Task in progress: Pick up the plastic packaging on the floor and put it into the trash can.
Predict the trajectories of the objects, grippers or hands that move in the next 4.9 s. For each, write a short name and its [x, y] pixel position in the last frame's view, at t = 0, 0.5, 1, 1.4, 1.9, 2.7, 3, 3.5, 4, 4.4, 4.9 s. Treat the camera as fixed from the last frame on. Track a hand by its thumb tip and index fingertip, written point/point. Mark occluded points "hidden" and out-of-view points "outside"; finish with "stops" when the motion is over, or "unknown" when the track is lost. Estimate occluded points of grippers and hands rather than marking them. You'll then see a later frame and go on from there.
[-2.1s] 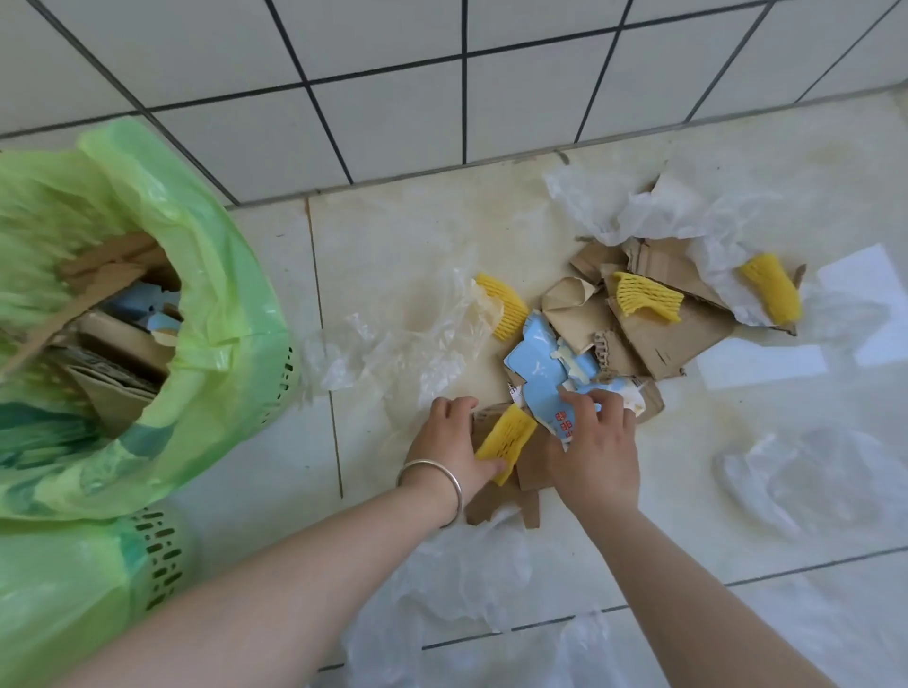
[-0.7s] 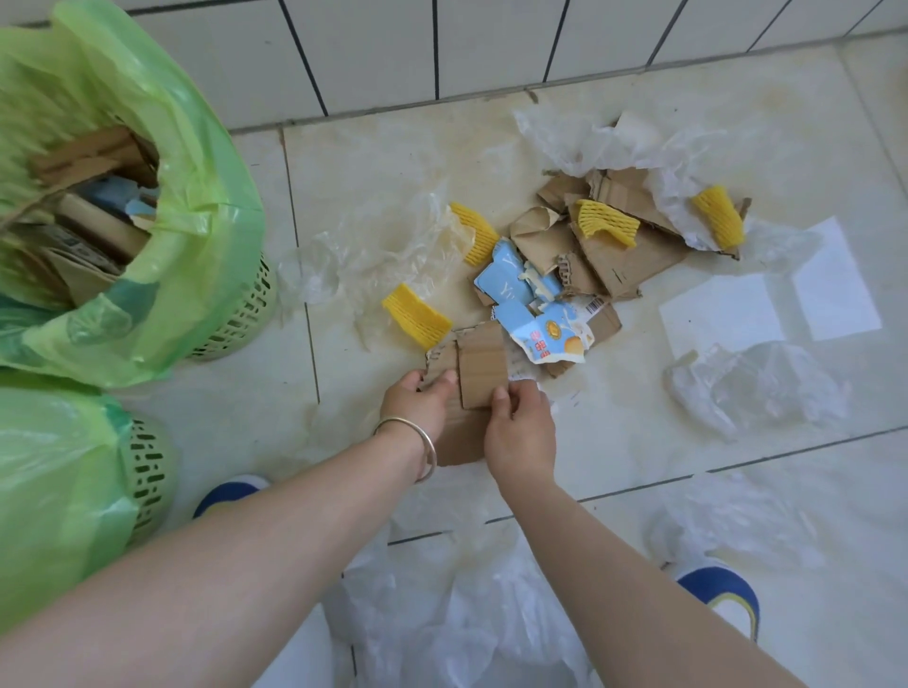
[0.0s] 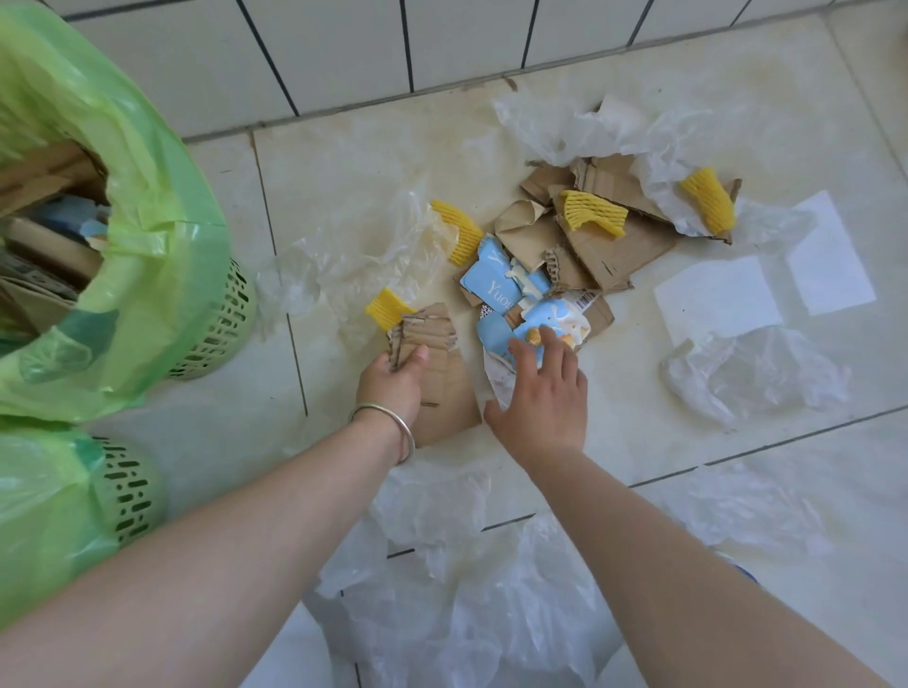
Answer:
stack of brown cardboard scraps: [436, 376] [440, 365] [434, 346] [430, 309] [395, 331] [407, 331] [405, 333] [395, 338] [391, 293] [350, 220] outside
torn printed carton piece with white back: [546, 323] [537, 328] [525, 298] [484, 299] [414, 337] [431, 330] [421, 333] [414, 332] [415, 283] [360, 231] [79, 128]
blue carton piece with crumpled white paper: [492, 277] [492, 277] [492, 277] [492, 277] [492, 277] [484, 251] [480, 256] [476, 292] [485, 217] [407, 224] [99, 58]
left hand: [425, 345]/[429, 356] [433, 333]/[435, 338] [429, 315]/[431, 319] [433, 266]/[440, 272] [396, 275]/[396, 288] [407, 309]/[399, 308] [401, 317]/[395, 316] [392, 319]/[388, 318] [390, 276]/[385, 270] [359, 211]/[365, 212] outside/[5, 80]
right hand: [490, 393]/[516, 334] [517, 360]/[521, 310] [555, 296]/[542, 272] [502, 237]/[490, 240] [429, 285]/[443, 280] [483, 273]/[492, 278] [470, 281]/[477, 272] [466, 278]/[487, 272] [498, 157]/[504, 190] [409, 158]/[420, 157] [62, 18]/outside

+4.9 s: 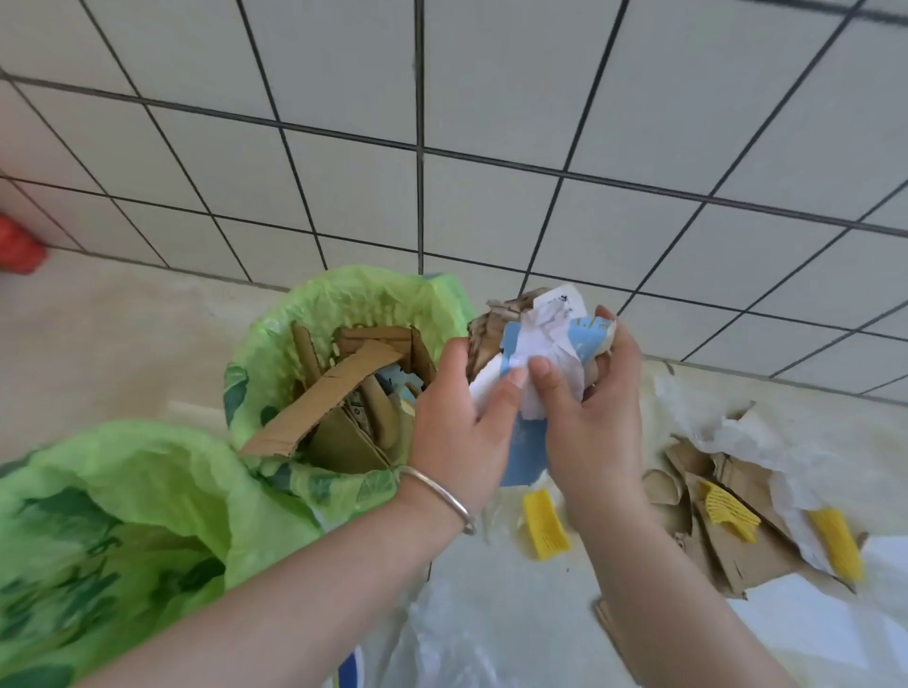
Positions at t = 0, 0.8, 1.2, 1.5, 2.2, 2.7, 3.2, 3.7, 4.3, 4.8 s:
stack of brown cardboard scraps: [497, 333] [376, 374] [387, 383] [400, 392] stops
blue carton piece with crumpled white paper: [543, 376] [373, 389] [376, 402] [370, 413] [355, 440] stops
cardboard scrap with small blue carton piece: hidden [625, 524] [625, 524] [625, 524] [625, 524] [629, 527] [623, 539] [611, 565] [578, 655] [557, 629]
cardboard piece with shipping label: [668, 610] [668, 610] [668, 610] [668, 610] [668, 610] [668, 610] [679, 627] [728, 658] [689, 655] [677, 619]
left hand: [526, 362]/[496, 371] [360, 413]/[345, 386] [364, 419]/[347, 409] [403, 382]/[392, 333] [627, 540]/[639, 539] [644, 549]/[619, 512] [647, 558]/[608, 496] [627, 548]/[607, 552] [649, 619]/[638, 605] [635, 597]/[631, 583]
right hand: [537, 354]/[581, 311] [392, 404]/[398, 391] [403, 408]/[408, 401] [410, 390]/[413, 356] [626, 559]/[615, 542] [699, 643]/[724, 650] [664, 613]/[679, 641] [702, 631]/[687, 623] [668, 611]/[675, 614] [732, 549]/[716, 565]

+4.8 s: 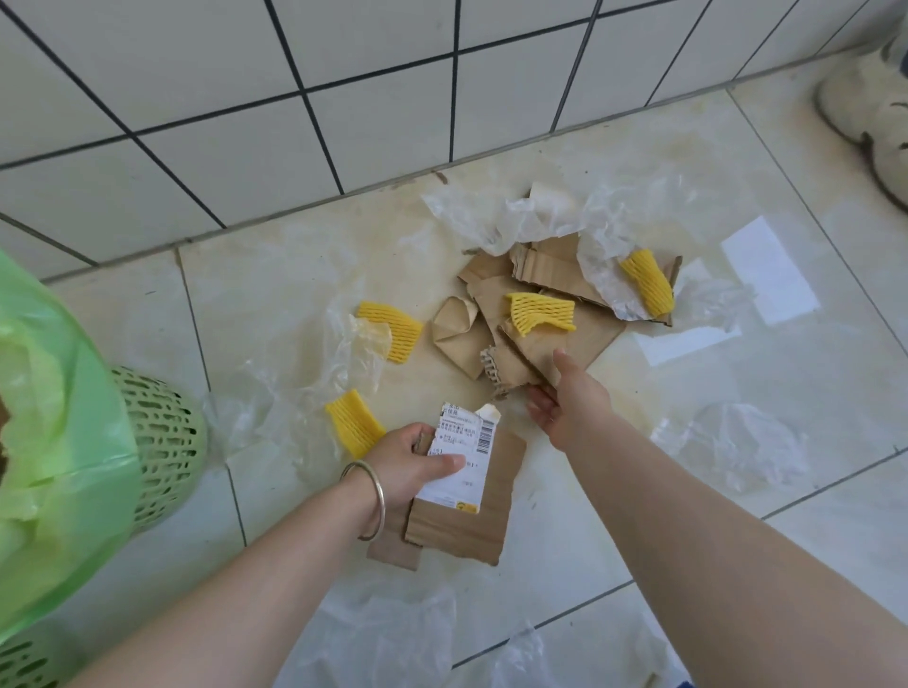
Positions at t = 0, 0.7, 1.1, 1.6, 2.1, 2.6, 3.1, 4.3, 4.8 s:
cardboard scrap with small blue carton piece: [397, 532] [389, 487] [375, 484] hidden hidden hidden hidden hidden hidden
cardboard piece with shipping label: [467, 481] [411, 402] [360, 395] [344, 487] [309, 497] hidden hidden hidden hidden
large brown cardboard flaps: [549, 340] [467, 338] [472, 347] [435, 373] [407, 360] [318, 360] outside outside outside
left hand: [464, 456]/[454, 445] [402, 379]/[392, 378] [347, 370]/[338, 377] [329, 397]/[351, 405] [291, 355]/[312, 378] [248, 342]/[231, 362] outside outside outside
right hand: [551, 348]/[547, 369] [503, 378]/[488, 387] [468, 395]/[445, 401] [457, 424]/[451, 449] [437, 437]/[460, 467] [315, 349]/[317, 339] outside outside/[31, 408] outside

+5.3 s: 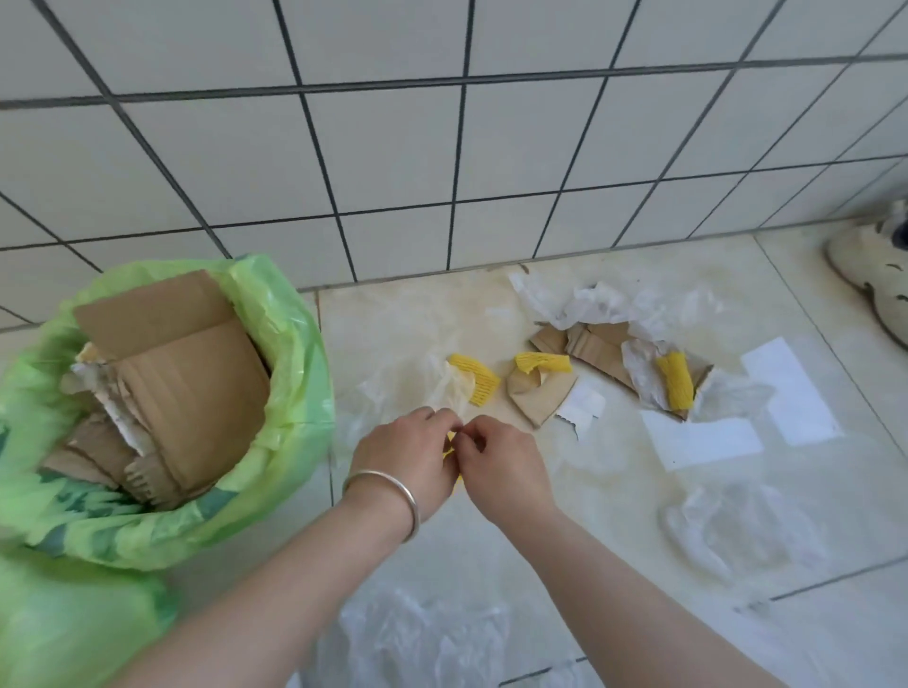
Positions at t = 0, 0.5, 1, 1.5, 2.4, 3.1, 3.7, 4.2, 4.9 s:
yellow foam net sleeve: [542, 363] [542, 363] [540, 347] [522, 345] stops
flattened tan paper cup: [536, 394] [536, 394] [552, 386] [539, 403] [576, 350] [556, 355] [530, 385] [510, 421] hidden
white paper scrap with serrated edge: [580, 407] [580, 407] [574, 400] [568, 430] [612, 365] [638, 369] [661, 366] [595, 377] [532, 410]
long brown cardboard piece: [607, 352] [607, 352] [607, 352] [607, 352] [623, 333] [623, 379] [620, 378] [576, 414] [543, 445]
small translucent plastic wrapper: [644, 372] [644, 372] [644, 372] [644, 372] [644, 372] [655, 433] [583, 478] [548, 577] [548, 577]
left hand: [456, 440]/[466, 418] [527, 441]/[539, 422] [552, 400]/[549, 353] [545, 395]/[516, 369] [583, 331]/[567, 316] [573, 344]/[537, 334] [547, 383]/[524, 339] [507, 389]/[512, 392] [538, 409]/[529, 391]
right hand: [465, 431]/[452, 440] [558, 434]/[552, 426] [568, 401]/[590, 379] [572, 406]/[573, 408] [624, 342]/[621, 338] [661, 363]/[660, 368] [666, 379]/[646, 370] [599, 390]/[590, 394] [550, 413]/[558, 416]

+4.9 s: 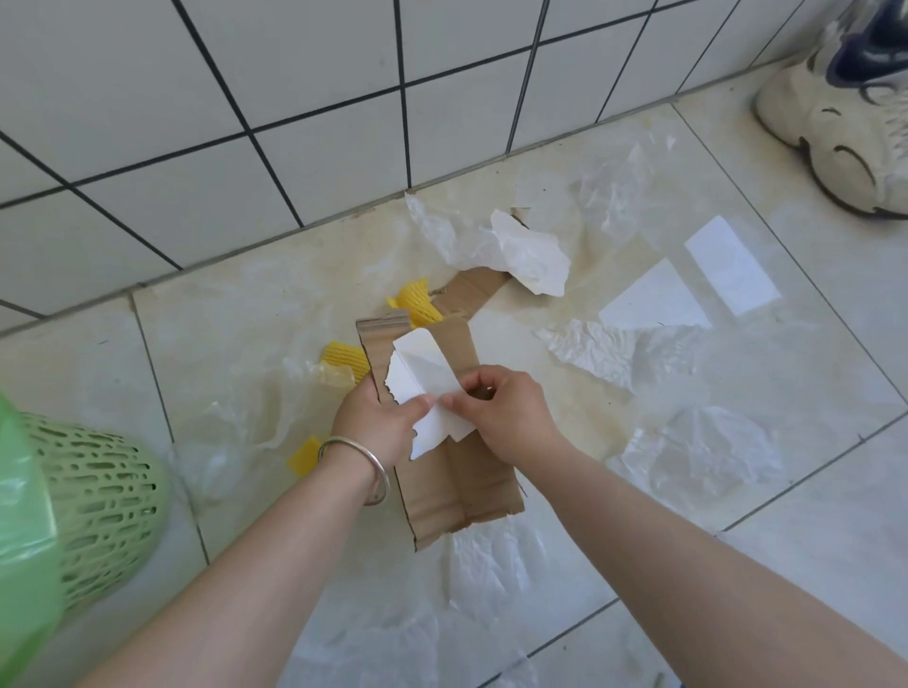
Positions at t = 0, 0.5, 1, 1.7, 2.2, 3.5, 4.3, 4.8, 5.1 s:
white paper scrap with serrated edge: [424, 390] [430, 325] [427, 295] [403, 300] [378, 325] [290, 430] outside hidden outside
long brown cardboard piece: [443, 433] [444, 361] [438, 327] [419, 332] [397, 355] [369, 382] [132, 615] outside outside
torn white carton piece and cardboard strip: [526, 255] [526, 255] [520, 255] [510, 281] [560, 253] [401, 470] [104, 524] outside outside
left hand: [428, 390]/[415, 368] [432, 326]/[418, 316] [428, 300]/[420, 288] [406, 304]/[400, 291] [379, 329]/[370, 317] [351, 403]/[353, 428] [44, 468]/outside unknown
right hand: [442, 393]/[449, 397] [483, 291]/[481, 296] [535, 243]/[543, 215] [512, 236]/[532, 264] [582, 274]/[556, 270] [422, 426]/[441, 440] [24, 434]/[99, 300] outside outside

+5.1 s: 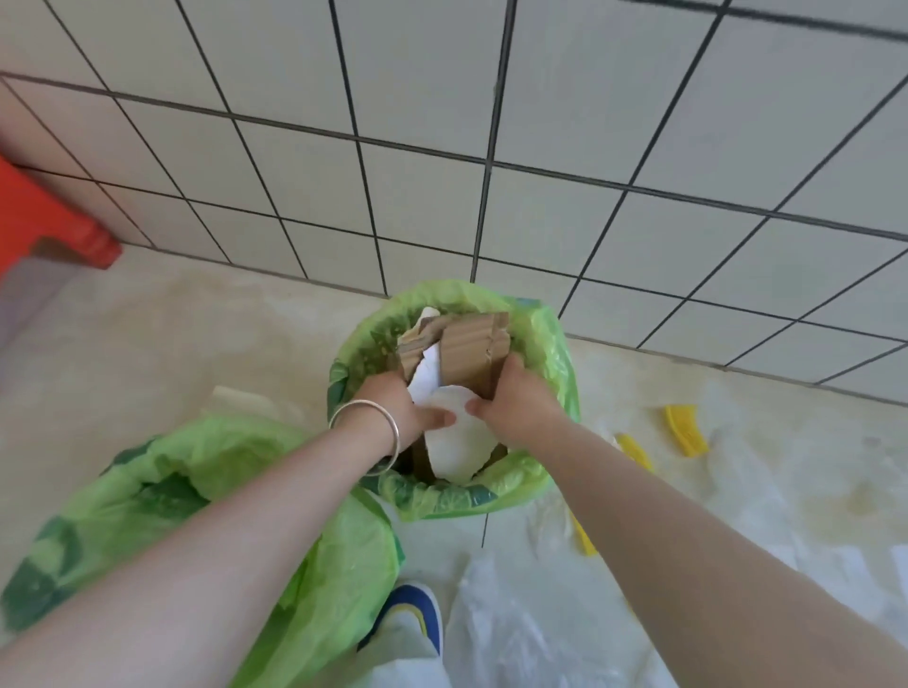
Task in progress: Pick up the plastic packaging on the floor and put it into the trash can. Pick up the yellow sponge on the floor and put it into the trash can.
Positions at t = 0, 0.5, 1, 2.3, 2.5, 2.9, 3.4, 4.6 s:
white paper scrap with serrated edge: [424, 373] [427, 358] hidden [461, 415] stops
long brown cardboard piece: [457, 390] [456, 380] [467, 359] stops
torn white carton piece and cardboard strip: [458, 426] [454, 419] hidden [475, 417] stops
left hand: [458, 413]/[423, 406] [454, 403]/[398, 351] [505, 405]/[520, 346] outside outside outside outside outside
right hand: [466, 397]/[496, 369] [473, 397]/[489, 395] [511, 388]/[521, 392] outside outside outside outside outside

